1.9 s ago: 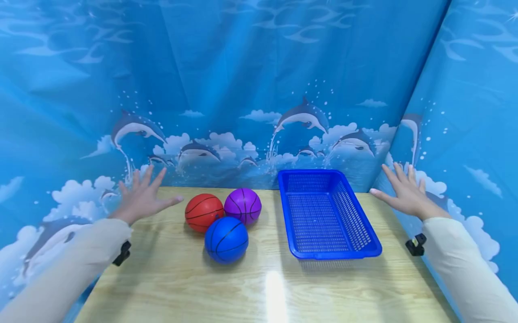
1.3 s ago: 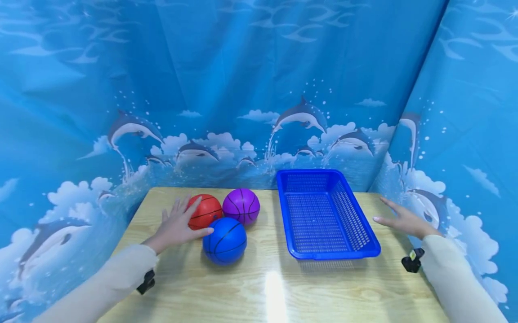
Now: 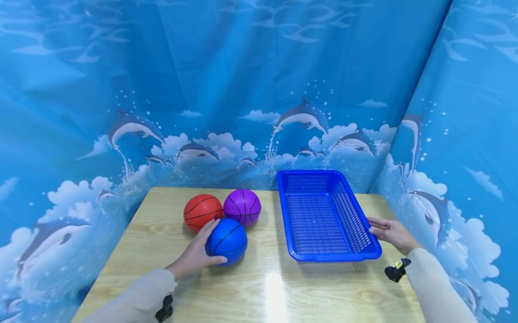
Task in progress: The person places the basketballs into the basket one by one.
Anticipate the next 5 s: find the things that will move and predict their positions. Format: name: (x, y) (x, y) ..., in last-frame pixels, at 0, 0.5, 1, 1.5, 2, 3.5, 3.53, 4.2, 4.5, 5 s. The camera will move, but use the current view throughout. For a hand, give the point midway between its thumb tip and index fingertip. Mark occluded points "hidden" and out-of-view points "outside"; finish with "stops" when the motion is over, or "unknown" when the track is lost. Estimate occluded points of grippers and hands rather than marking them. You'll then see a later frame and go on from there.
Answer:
blue basketball: (227, 241) (225, 243) (238, 233) (273, 216) (307, 213) (310, 208) (310, 208) (304, 220) stops
left hand: (223, 239) (223, 240) (233, 228) (267, 211) (302, 210) (308, 211) (308, 210) (290, 203) (272, 199) (231, 204)

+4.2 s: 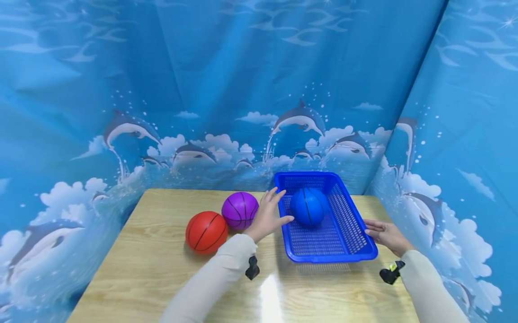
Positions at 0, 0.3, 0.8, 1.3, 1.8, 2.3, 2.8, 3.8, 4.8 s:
red basketball: (206, 232) (206, 232) (206, 232) (206, 232) (208, 230) (207, 232) (202, 234) (265, 176) (301, 186)
left hand: (288, 204) (270, 200) (229, 205) (206, 220) (202, 226) (202, 227) (197, 229) (249, 171) (293, 180)

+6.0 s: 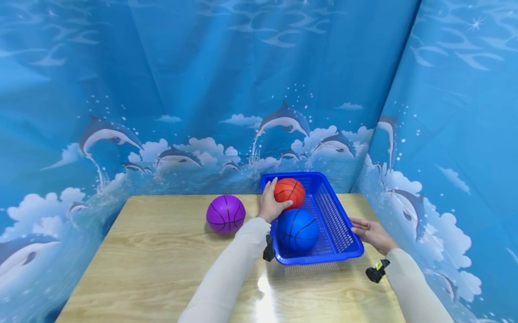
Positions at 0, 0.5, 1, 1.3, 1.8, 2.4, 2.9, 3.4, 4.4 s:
red basketball: (289, 195) (309, 205) stops
purple basketball: (226, 214) (226, 214) (226, 214) (226, 214) (226, 214) (226, 214) (227, 215) (228, 216) (231, 199)
left hand: (283, 189) (276, 188) (264, 185) (253, 185) (231, 190) (216, 203) (221, 211) (222, 213) (223, 196)

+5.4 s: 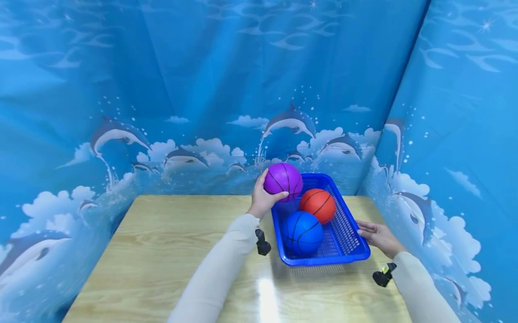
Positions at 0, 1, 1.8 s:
left hand: (276, 180) (277, 196) (260, 208)

